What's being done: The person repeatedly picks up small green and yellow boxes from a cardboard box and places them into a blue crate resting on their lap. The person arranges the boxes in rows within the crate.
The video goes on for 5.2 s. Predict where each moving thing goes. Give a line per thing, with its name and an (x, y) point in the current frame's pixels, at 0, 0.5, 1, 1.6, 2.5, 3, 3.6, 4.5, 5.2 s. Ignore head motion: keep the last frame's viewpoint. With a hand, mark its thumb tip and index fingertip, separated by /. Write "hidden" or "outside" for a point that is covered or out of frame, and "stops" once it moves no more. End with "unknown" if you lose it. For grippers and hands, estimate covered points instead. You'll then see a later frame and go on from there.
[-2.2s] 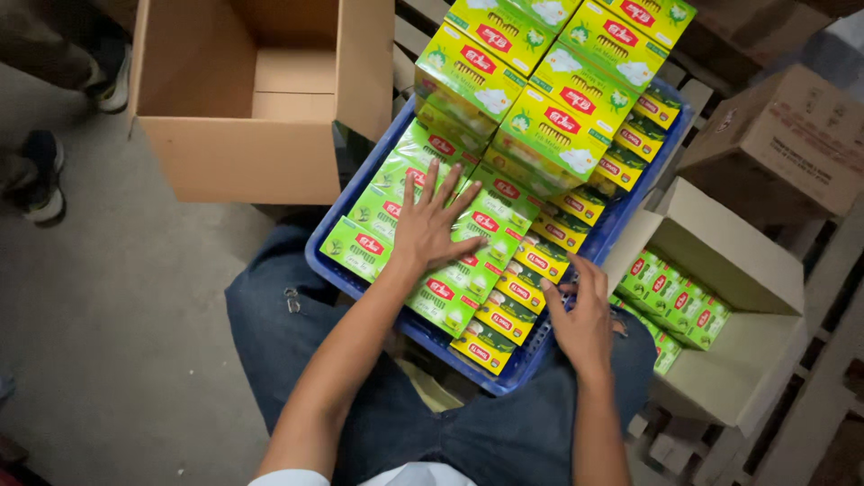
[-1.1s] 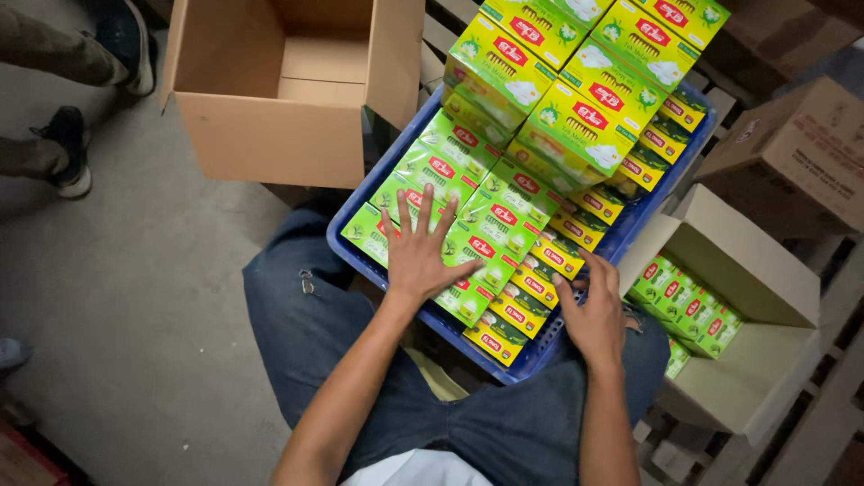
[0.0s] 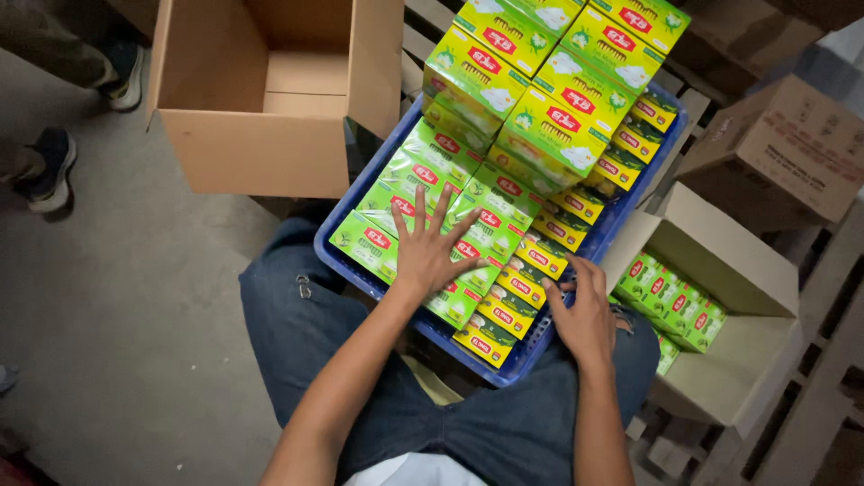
small green tea box: hidden hidden hidden hidden (611, 317) (611, 317) (597, 312) (604, 313) (645, 339)
left hand: (490, 263)/(479, 212) (480, 249)/(464, 195) (491, 220)/(475, 179) (477, 218)/(475, 178) (581, 292)/(619, 280) (590, 272)/(617, 268) (594, 271)/(613, 273) (594, 270)/(612, 276) (597, 281)/(617, 279)
right hand: (545, 282)/(567, 257) (542, 281)/(562, 255) (538, 281)/(557, 257) (568, 276)/(568, 263) (625, 382)/(627, 372) (614, 320)/(621, 316) (588, 306)/(594, 304) (614, 325)/(604, 294) (621, 354)/(651, 335)

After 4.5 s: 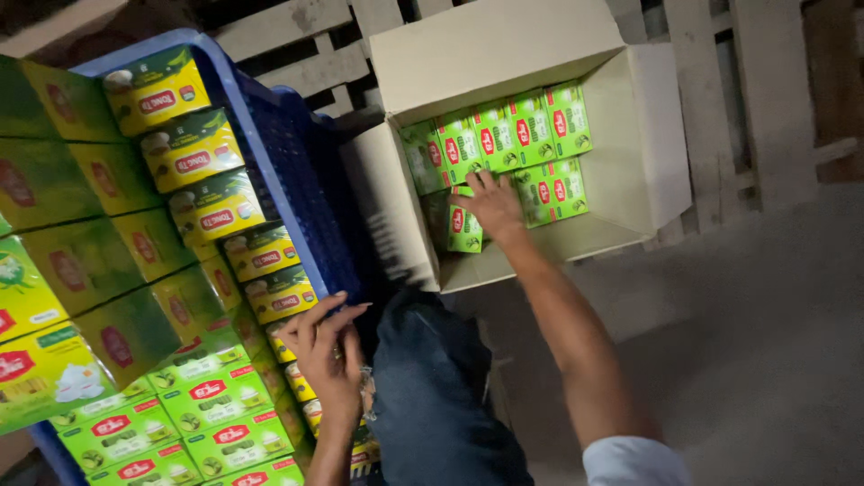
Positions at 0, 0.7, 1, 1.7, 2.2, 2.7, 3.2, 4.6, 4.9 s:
small green tea box: (466, 221) (516, 210) (506, 226) outside (139, 474) (61, 394) (63, 384) (49, 408) (27, 432)
left hand: (343, 318)/(361, 309) (351, 335)/(359, 321) (343, 401)/(340, 379) outside (162, 476)/(79, 482) (83, 404)/(56, 379) (89, 401)/(51, 378) (175, 404)/(50, 410) (110, 424)/(36, 419)
right hand: (485, 218)/(450, 199) (513, 243)/(521, 194) (522, 258)/(539, 198) outside/(249, 475) (264, 464)/(233, 403) (268, 434)/(242, 387) (272, 428)/(257, 381) (276, 412)/(269, 369) (289, 408)/(280, 370)

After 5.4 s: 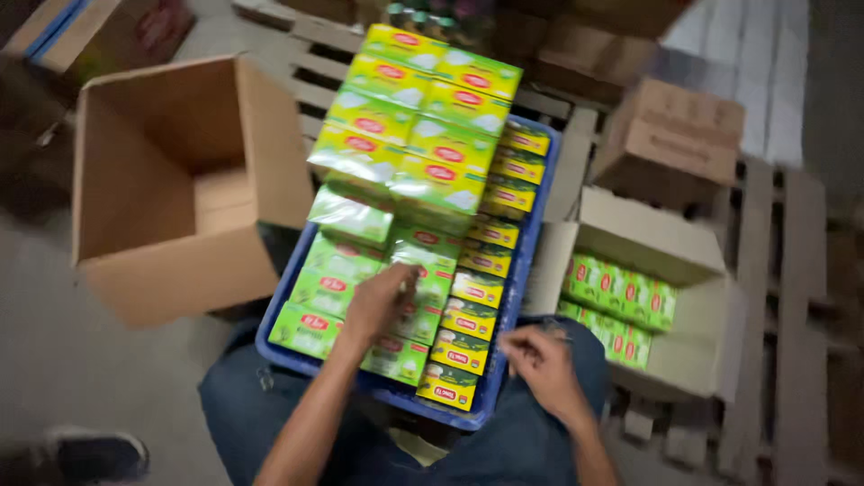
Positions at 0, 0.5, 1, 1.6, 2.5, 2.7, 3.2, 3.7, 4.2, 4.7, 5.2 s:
small green tea box: (635, 297) (635, 297) (635, 297) (639, 290) (614, 282) (555, 271) (440, 296) (426, 255) (422, 244) (419, 245) (420, 238)
left hand: (412, 285)/(417, 272) (530, 299)/(556, 289) (538, 306)/(559, 293) (542, 297)/(549, 297) (533, 311)/(539, 288) (520, 322)/(507, 265) (438, 334)/(412, 265) (434, 276)/(456, 241) (430, 266)/(456, 236) (412, 309)/(447, 243) (386, 270)/(389, 224)
right hand: (507, 347)/(503, 340) (615, 360)/(616, 347) (650, 317)/(637, 327) (667, 300)/(635, 312) (594, 299)/(617, 283) (517, 291)/(573, 273) (437, 343)/(478, 295) (483, 298)/(502, 279) (478, 302)/(488, 285) (481, 307)/(488, 286) (428, 296)/(464, 245)

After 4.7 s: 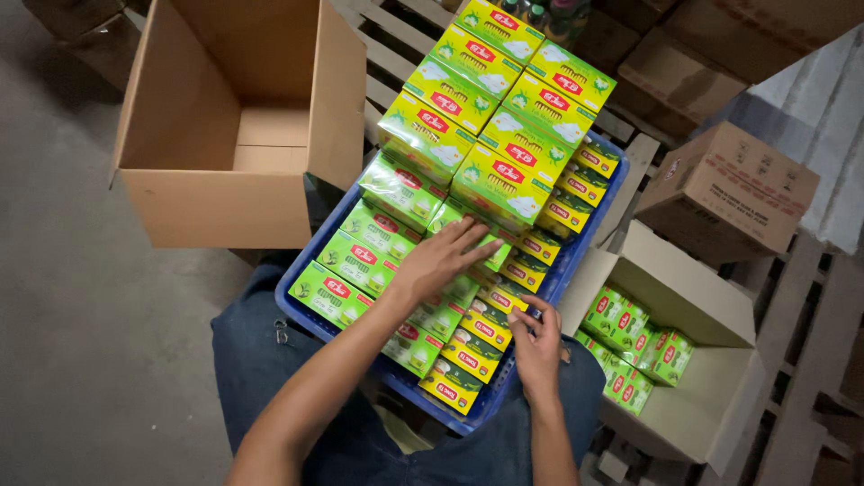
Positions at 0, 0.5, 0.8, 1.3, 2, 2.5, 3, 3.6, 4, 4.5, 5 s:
small green tea box: (626, 325) (626, 325) (626, 325) (626, 325) (626, 325) (626, 325) (626, 324) (650, 330) (663, 328) (555, 324) (429, 296)
left hand: (442, 300)/(500, 245) (426, 253)/(445, 209) (426, 252)/(444, 210) (427, 250)/(444, 210) (522, 311)/(558, 304) (572, 320)/(589, 317) (579, 316)/(600, 314) (580, 311)/(599, 313) (608, 323)/(628, 306) (522, 357)/(564, 307) (415, 331)/(437, 276)
right hand: (513, 317)/(525, 298) (468, 294)/(516, 252) (475, 278)/(505, 241) (484, 270)/(497, 237) (626, 391)/(626, 378) (625, 366)/(634, 366) (609, 327)/(640, 333) (620, 330)/(673, 336) (681, 335)/(684, 357) (579, 310)/(589, 295) (494, 303)/(493, 290)

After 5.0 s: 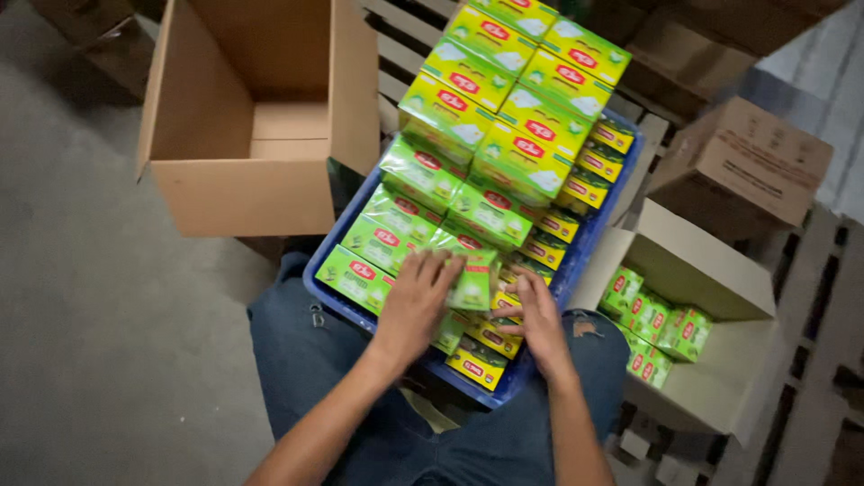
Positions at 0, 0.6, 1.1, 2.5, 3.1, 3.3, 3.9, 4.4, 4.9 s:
small green tea box: (456, 277) (405, 212) (402, 208) (404, 201) stops
left hand: (442, 313)/(464, 257) (396, 233)/(435, 199) (389, 225)/(433, 192) (411, 244)/(433, 186) (425, 255)/(441, 187) (446, 236)/(441, 185) (447, 229)/(445, 185) stops
right hand: (520, 282)/(516, 271) (495, 292)/(511, 272) (491, 299)/(508, 277) (485, 312)/(494, 281) (497, 292)/(507, 267) (504, 260)/(535, 240) (485, 259)/(530, 231) (491, 256)/(531, 230) (496, 255)/(527, 228)

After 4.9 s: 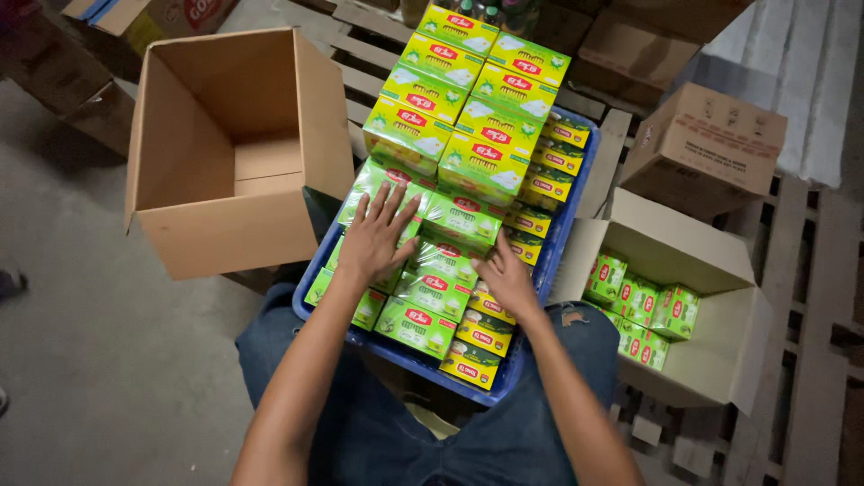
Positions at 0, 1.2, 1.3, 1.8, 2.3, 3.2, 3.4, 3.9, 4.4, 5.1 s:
small green tea box: (606, 278) (606, 278) (606, 278) (617, 281) (633, 301) (666, 285) (611, 273) (476, 301) (445, 249) (445, 248)
left hand: (419, 242)/(420, 198) (579, 275)/(600, 264) (580, 274)/(600, 264) (585, 269)/(601, 263) (587, 272)/(602, 269) (560, 305)/(582, 285) (553, 308)/(568, 256) (469, 331)/(491, 279) (431, 276)/(474, 252) (420, 244)/(407, 199)
right hand: (470, 260)/(498, 231) (594, 292)/(621, 296) (585, 288)/(616, 291) (597, 288)/(638, 288) (649, 337)/(624, 292) (652, 317)/(697, 291) (601, 312)/(640, 267) (490, 335)/(508, 280) (526, 291)/(545, 262) (464, 251)/(501, 234)

